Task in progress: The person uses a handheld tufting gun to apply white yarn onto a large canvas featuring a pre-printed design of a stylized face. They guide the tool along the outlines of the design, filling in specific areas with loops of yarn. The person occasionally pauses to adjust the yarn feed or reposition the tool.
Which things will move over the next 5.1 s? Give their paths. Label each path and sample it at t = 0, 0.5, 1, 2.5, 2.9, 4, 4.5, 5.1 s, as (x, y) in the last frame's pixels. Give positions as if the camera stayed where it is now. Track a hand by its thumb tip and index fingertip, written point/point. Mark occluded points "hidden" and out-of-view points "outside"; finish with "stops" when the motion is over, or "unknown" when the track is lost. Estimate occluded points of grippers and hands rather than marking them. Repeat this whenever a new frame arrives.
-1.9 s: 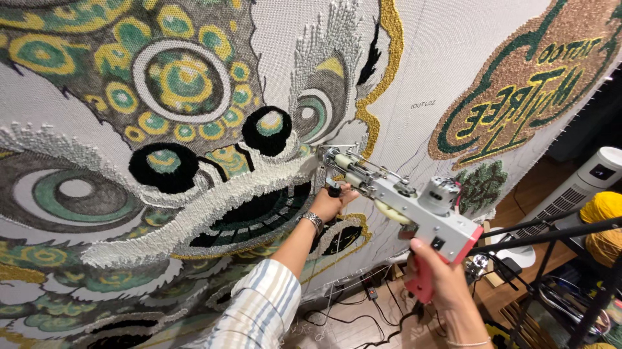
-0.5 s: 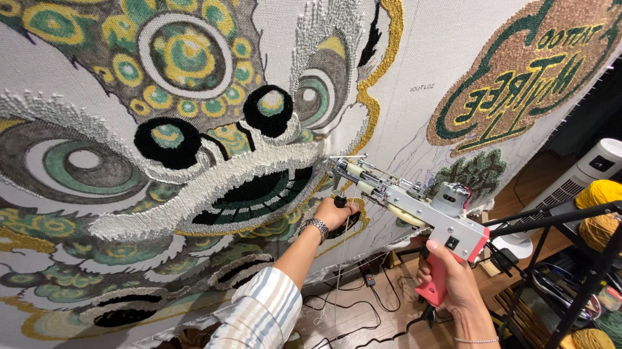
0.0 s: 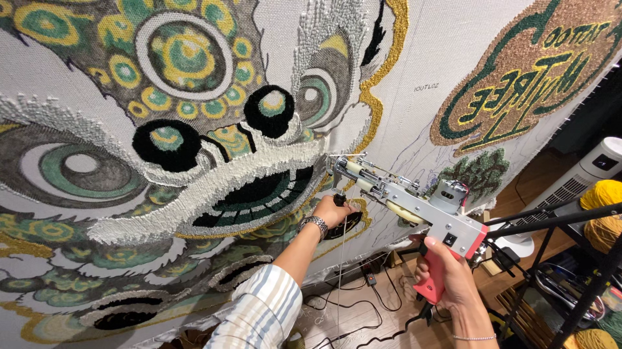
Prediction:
silver and pink tufting gun: (426, 211) (399, 200) (385, 200) (396, 199) (423, 204) (420, 259) (401, 265) (388, 264)
left hand: (349, 208)/(350, 211) (341, 191)/(331, 196) (329, 177)/(315, 185) (347, 175)/(339, 175) (362, 184)/(360, 185) (382, 204)/(383, 207) (384, 206)/(383, 194) (364, 207)/(367, 199)
right hand: (429, 240)/(423, 243) (397, 228)/(400, 233) (378, 228)/(383, 237) (390, 227)/(392, 232) (427, 242)/(427, 238) (485, 347)/outside (435, 287)/(426, 280) (420, 325)/(412, 312)

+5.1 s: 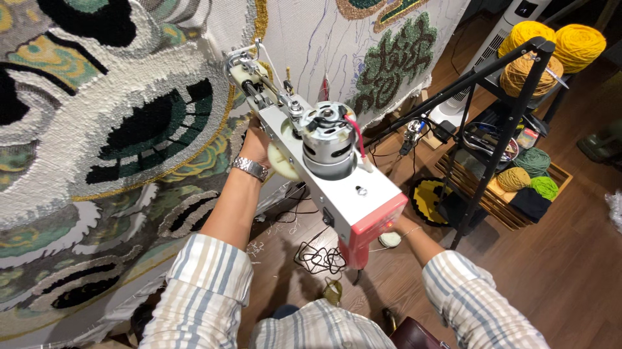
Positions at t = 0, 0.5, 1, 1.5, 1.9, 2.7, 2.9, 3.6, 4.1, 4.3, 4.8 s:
silver and pink tufting gun: (321, 170) (301, 158) (286, 164) (299, 171) (309, 196) (317, 123) (323, 126) (310, 134) (305, 137) (354, 122) (397, 146)
left hand: (280, 118)/(282, 108) (240, 142)/(239, 141) (220, 148)/(219, 159) (233, 148)/(237, 147) (257, 146)/(256, 140) (249, 127)/(245, 131) (250, 130)/(243, 133) (244, 141)/(241, 149) (258, 143)/(259, 145) (275, 132)/(280, 128) (315, 157)/(319, 152)
right hand: (369, 214)/(362, 205) (353, 250)/(352, 265) (388, 221)/(386, 242) (339, 249)/(343, 240) (317, 243)/(321, 227) (362, 299)/(365, 315) (378, 276)/(374, 292) (401, 286)/(405, 291) (382, 297)/(384, 298) (363, 298)/(366, 299) (317, 262)/(316, 259)

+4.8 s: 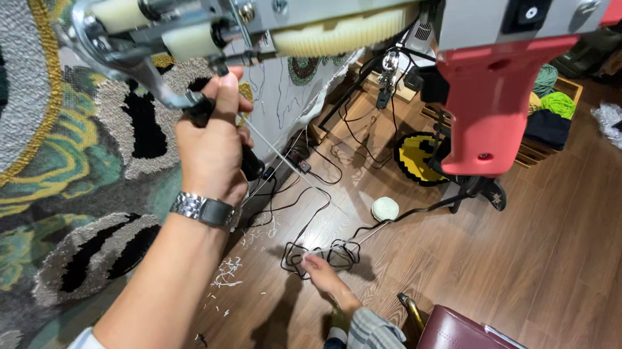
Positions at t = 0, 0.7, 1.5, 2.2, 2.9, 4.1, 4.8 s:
silver and pink tufting gun: (379, 19) outside (328, 76) (270, 163) (154, 209) (157, 198) (240, 169)
left hand: (228, 77)/(239, 74) (211, 75)/(212, 81) (203, 102)/(206, 105) (197, 114)/(225, 107) (262, 68)/(285, 72) (294, 101)/(304, 106) (300, 150)/(304, 153)
right hand: (303, 262)/(301, 257) (361, 267)/(364, 254) (365, 259)/(366, 252) (355, 261)/(355, 246) (364, 265)/(365, 270) (392, 255)/(387, 245) (384, 235)/(392, 221)

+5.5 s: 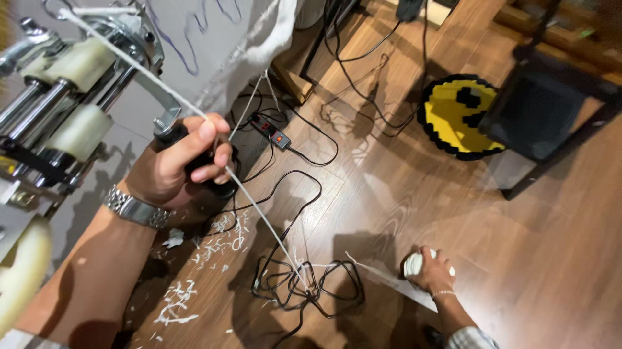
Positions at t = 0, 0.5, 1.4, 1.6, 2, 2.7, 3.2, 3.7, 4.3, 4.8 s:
ball of white yarn: (420, 265) (551, 307) outside outside outside (432, 140) (571, 186) (555, 201) (486, 254) (496, 169)
right hand: (408, 277)/(418, 251) (527, 339)/(557, 291) outside outside outside (472, 187)/outside unknown

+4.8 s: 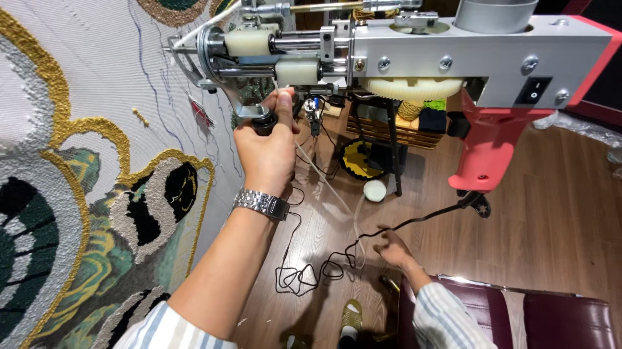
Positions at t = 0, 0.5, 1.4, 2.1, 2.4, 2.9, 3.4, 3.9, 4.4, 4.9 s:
silver and pink tufting gun: (428, 60) (390, 31) (407, 42) (479, 31) (476, 34) (475, 48) (482, 53) (477, 63) (448, 91) (422, 119)
left hand: (287, 93)/(292, 91) (245, 89)/(244, 88) (270, 96)/(265, 93) (355, 70)/(350, 70) (366, 64)/(359, 63) (380, 69)/(375, 70) (395, 72)/(393, 76) (390, 76)/(387, 80) (373, 98)/(370, 101) (363, 124)/(363, 126)
right hand: (374, 248)/(377, 228) (350, 257)/(349, 253) (363, 205)/(358, 192) (368, 258)/(369, 243) (396, 256)/(399, 256) (408, 245)/(403, 242) (420, 239)/(415, 233) (398, 255)/(392, 244) (398, 256)/(396, 249) (397, 265)/(393, 259)

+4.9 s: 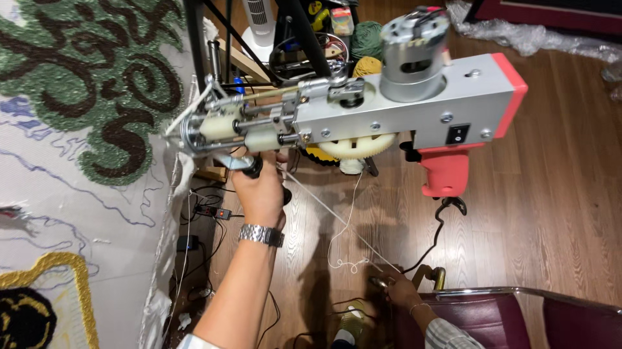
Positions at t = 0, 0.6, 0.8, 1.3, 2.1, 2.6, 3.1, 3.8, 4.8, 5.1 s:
silver and pink tufting gun: (369, 114) (358, 145) (365, 160) (359, 173) (332, 164) (279, 171) (275, 188) (245, 204) hidden hidden
ball of white yarn: (352, 165) (352, 165) (352, 165) (352, 165) (306, 192) (385, 203) (357, 193) (345, 226) stops
left hand: (270, 148)/(273, 151) (294, 170)/(295, 168) (301, 174)/(303, 171) (299, 186)/(301, 183) (282, 186)/(283, 183) (244, 194)/(239, 189) (246, 201)/(239, 196) (194, 241)/(193, 242) unknown
right hand: (385, 283)/(379, 273) (375, 249)/(370, 256) (381, 237)/(374, 240) (362, 201)/(376, 192) (363, 165)/(371, 158) (392, 198)/(391, 201) (363, 191)/(356, 195) (323, 244)/(317, 242) outside/(312, 346) outside/(318, 339)

